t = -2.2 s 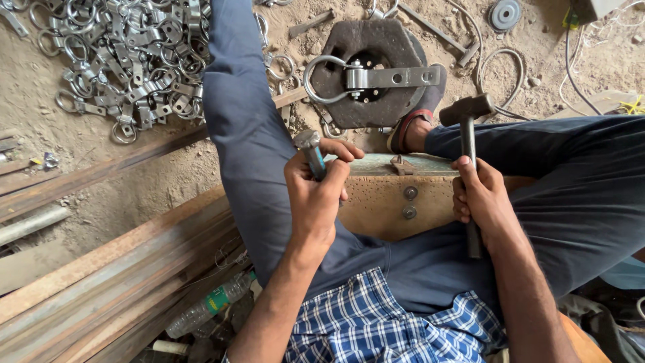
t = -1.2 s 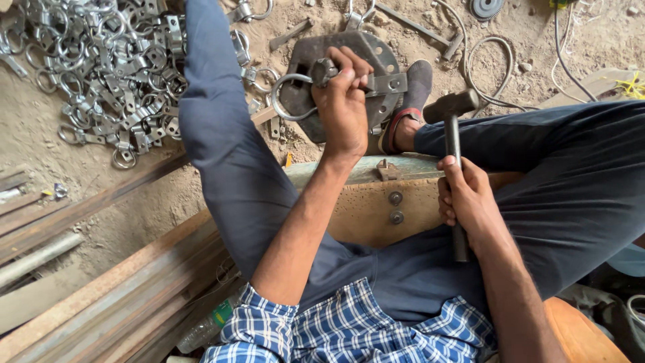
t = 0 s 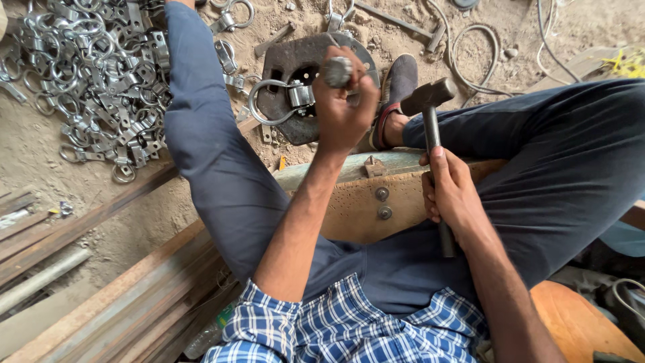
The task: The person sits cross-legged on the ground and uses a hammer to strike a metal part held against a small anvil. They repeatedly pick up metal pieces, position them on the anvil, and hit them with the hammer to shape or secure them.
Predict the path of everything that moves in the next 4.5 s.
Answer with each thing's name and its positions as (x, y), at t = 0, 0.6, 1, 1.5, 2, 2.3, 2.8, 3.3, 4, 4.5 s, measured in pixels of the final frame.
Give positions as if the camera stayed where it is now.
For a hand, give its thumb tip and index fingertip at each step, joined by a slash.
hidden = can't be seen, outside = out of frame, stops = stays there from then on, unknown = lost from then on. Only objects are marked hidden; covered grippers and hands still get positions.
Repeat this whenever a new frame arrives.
dark steel hammer: (433, 139) (398, 119) (473, 113) outside (478, 160) (456, 139) (391, 80) (384, 74) (435, 62) (420, 61)
steel chisel with blue paint: (339, 77) (372, 76) (389, 69) (382, 70) (344, 74) (214, 116) (238, 117) (223, 122) (299, 107) (322, 104)
steel ring with flat strap bracket: (304, 96) (322, 93) (330, 91) (322, 90) (311, 100) (296, 112) (306, 107) (304, 106) (299, 99) (301, 96)
left hand: (370, 76)/(360, 86) (398, 73)/(389, 58) (409, 69)/(396, 68) (399, 67)/(392, 64) (383, 69)/(372, 80) (249, 107)/(231, 104) (262, 105)/(262, 126) (237, 104)/(249, 120) (305, 74)/(330, 102) (332, 71)/(350, 92)
right hand: (436, 149)/(420, 166) (402, 165)/(420, 153) (433, 175)/(444, 164) (644, 190)/(590, 200) (486, 185)/(458, 197) (444, 154)/(438, 174) (366, 97)/(377, 104) (363, 94)/(378, 109) (435, 80)/(415, 94) (420, 74)/(403, 91)

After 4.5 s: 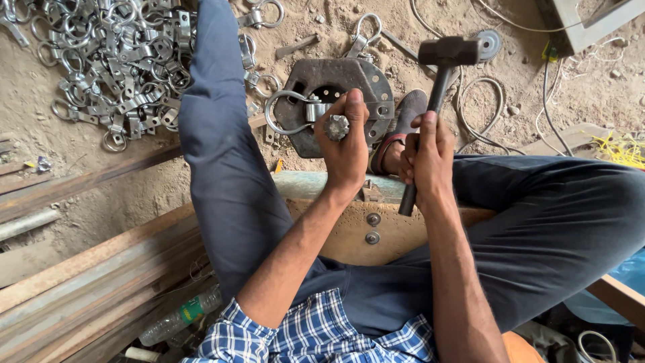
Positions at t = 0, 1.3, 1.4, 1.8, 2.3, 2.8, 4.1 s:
dark steel hammer: (435, 103) (414, 174) (422, 192) (463, 226) (482, 217) (480, 215) (461, 190)
steel chisel with blue paint: (340, 124) (380, 128) (393, 124) (330, 98) (338, 86) (351, 86) (309, 82)
steel ring with flat strap bracket: (321, 112) (319, 114) (328, 109) (325, 116) (322, 119) (327, 114) (314, 126)
left hand: (356, 96)/(368, 118) (391, 106)/(398, 116) (393, 103)/(397, 119) (344, 73)/(361, 98) (349, 61)/(363, 95) (363, 64)/(372, 93) (324, 58)/(334, 90)
right hand: (433, 115)/(413, 126) (404, 226)/(422, 208) (409, 233)/(418, 232) (452, 258)/(439, 258) (477, 246)/(452, 245) (474, 242)/(451, 243) (463, 215)/(441, 222)

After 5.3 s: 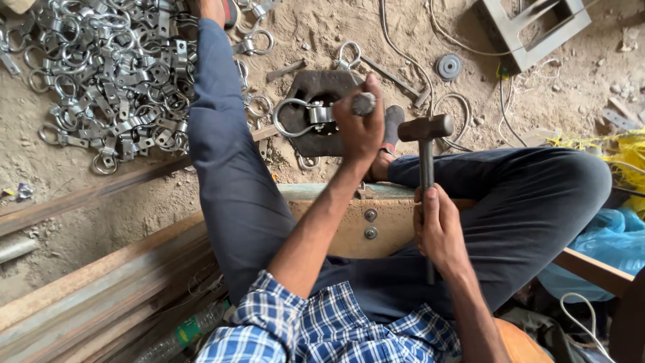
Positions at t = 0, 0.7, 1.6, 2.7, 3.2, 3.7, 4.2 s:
dark steel hammer: (426, 173) (448, 150) (440, 166) (443, 167) (446, 165) (438, 172) (434, 184)
steel chisel with blue paint: (363, 106) (397, 95) (269, 124) (275, 128) (283, 123) (288, 142) (293, 145)
steel ring with flat strap bracket: (322, 115) (340, 105) (325, 116) (335, 120) (324, 121) (333, 116) (334, 119)
left hand: (371, 81)/(378, 109) (399, 93)/(398, 80) (295, 108)/(296, 115) (298, 126)/(296, 119) (270, 131)/(286, 129) (283, 127)/(289, 129) (315, 145)/(292, 100)
right hand: (430, 187)/(413, 201) (445, 182)/(437, 190) (420, 178)/(426, 190) (419, 178)/(424, 191) (421, 177)/(429, 190) (414, 182)/(424, 194) (399, 207)/(415, 204)

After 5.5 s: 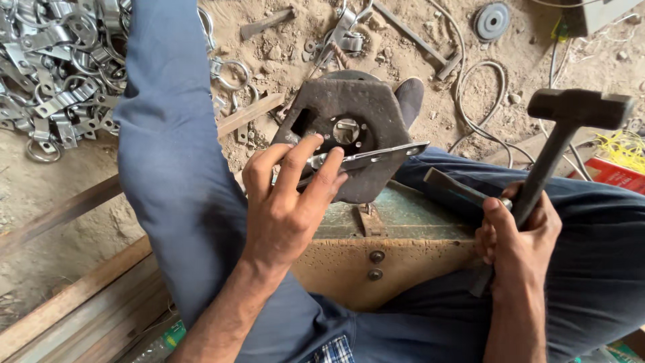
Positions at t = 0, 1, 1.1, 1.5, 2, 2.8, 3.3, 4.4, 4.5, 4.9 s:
dark steel hammer: (544, 166) (547, 119) (541, 119) (531, 115) (524, 114) (513, 112) (515, 111) (505, 110) (505, 110) (501, 117)
steel chisel with blue paint: (464, 191) (450, 198) (446, 195) (439, 191) (438, 195) (438, 194) (447, 196) (444, 190) (446, 192) (442, 195)
steel ring with flat strap bracket: (348, 161) (330, 162) (329, 163) (328, 164) (326, 167) (321, 164) (311, 156) (326, 164) stops
left hand: (341, 180)/(338, 151) (380, 180)/(362, 141) (378, 179)/(361, 142) (380, 179)/(362, 144) (378, 178)/(365, 142) (375, 176)/(368, 132) (282, 153)/(255, 98) (366, 167)/(369, 138) (363, 166)/(369, 143) (366, 168)/(368, 148)
right hand: (487, 197)/(504, 197) (467, 225)/(503, 198) (462, 225)/(497, 195) (453, 219)/(488, 188) (449, 223)/(482, 192) (444, 228)/(480, 194) (450, 234)/(488, 199) (441, 228)/(484, 190) (448, 232)/(489, 191) (440, 235)/(485, 189)

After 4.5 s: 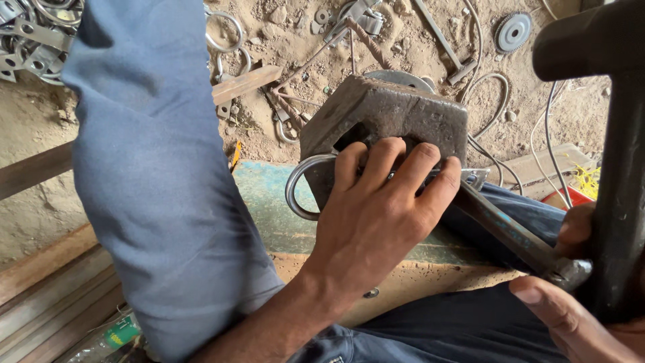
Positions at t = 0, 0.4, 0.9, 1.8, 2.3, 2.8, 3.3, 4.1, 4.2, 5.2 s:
dark steel hammer: (623, 156) (617, 164) (607, 167) outside outside (558, 329) (619, 361) (554, 289) (552, 287) (626, 343)
steel chisel with blue paint: (514, 232) (510, 236) (511, 243) (494, 209) (485, 177) (485, 175) (460, 181) (476, 181) (476, 182) (469, 171)
steel ring with flat strap bracket: (381, 183) (380, 184) (372, 185) (375, 174) (377, 170) (384, 169) (455, 228) (486, 191) (488, 191) (420, 192)
left hand: (427, 190)/(443, 164) (428, 193)/(439, 170) (463, 228)/(487, 165) (462, 201)/(487, 179) (476, 194)/(489, 161) (473, 196)/(479, 155) (490, 209)/(488, 178) (497, 192)/(499, 163) (498, 191)/(499, 163) (485, 198)/(470, 159)
right hand: (517, 283)/(568, 241) (507, 285)/(566, 238) (498, 285)/(555, 233) (628, 350)/(589, 309) outside outside/(489, 346) outside/(554, 361) (554, 324)/(510, 304) (550, 319)/(508, 301) outside

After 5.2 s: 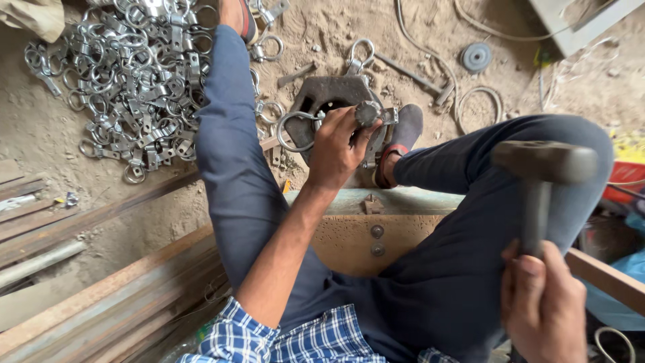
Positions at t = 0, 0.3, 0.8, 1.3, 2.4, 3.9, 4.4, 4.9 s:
dark steel hammer: (536, 207) (438, 190) (399, 164) (533, 226) (544, 227) (484, 182) (460, 184) (537, 214)
steel chisel with blue paint: (367, 117) (374, 118) (370, 127) (347, 107) (346, 118) (384, 106) (385, 109) (357, 106)
steel ring with flat strap bracket: (328, 125) (327, 129) (323, 126) (328, 119) (329, 123) (335, 120) (335, 128) (344, 110)
left hand: (378, 127)/(371, 114) (386, 130)/(373, 112) (386, 135)/(379, 114) (367, 118)/(367, 111) (364, 124)/(360, 115) (393, 119)/(383, 108) (395, 114)/(387, 101) (377, 111)/(374, 98)
right hand: (528, 254)/(506, 256) (443, 232)/(443, 233) (409, 217)/(416, 214) (523, 274)/(495, 265) (552, 259)/(513, 256) (463, 247)/(460, 241) (465, 236)/(456, 248) (543, 247)/(504, 245)

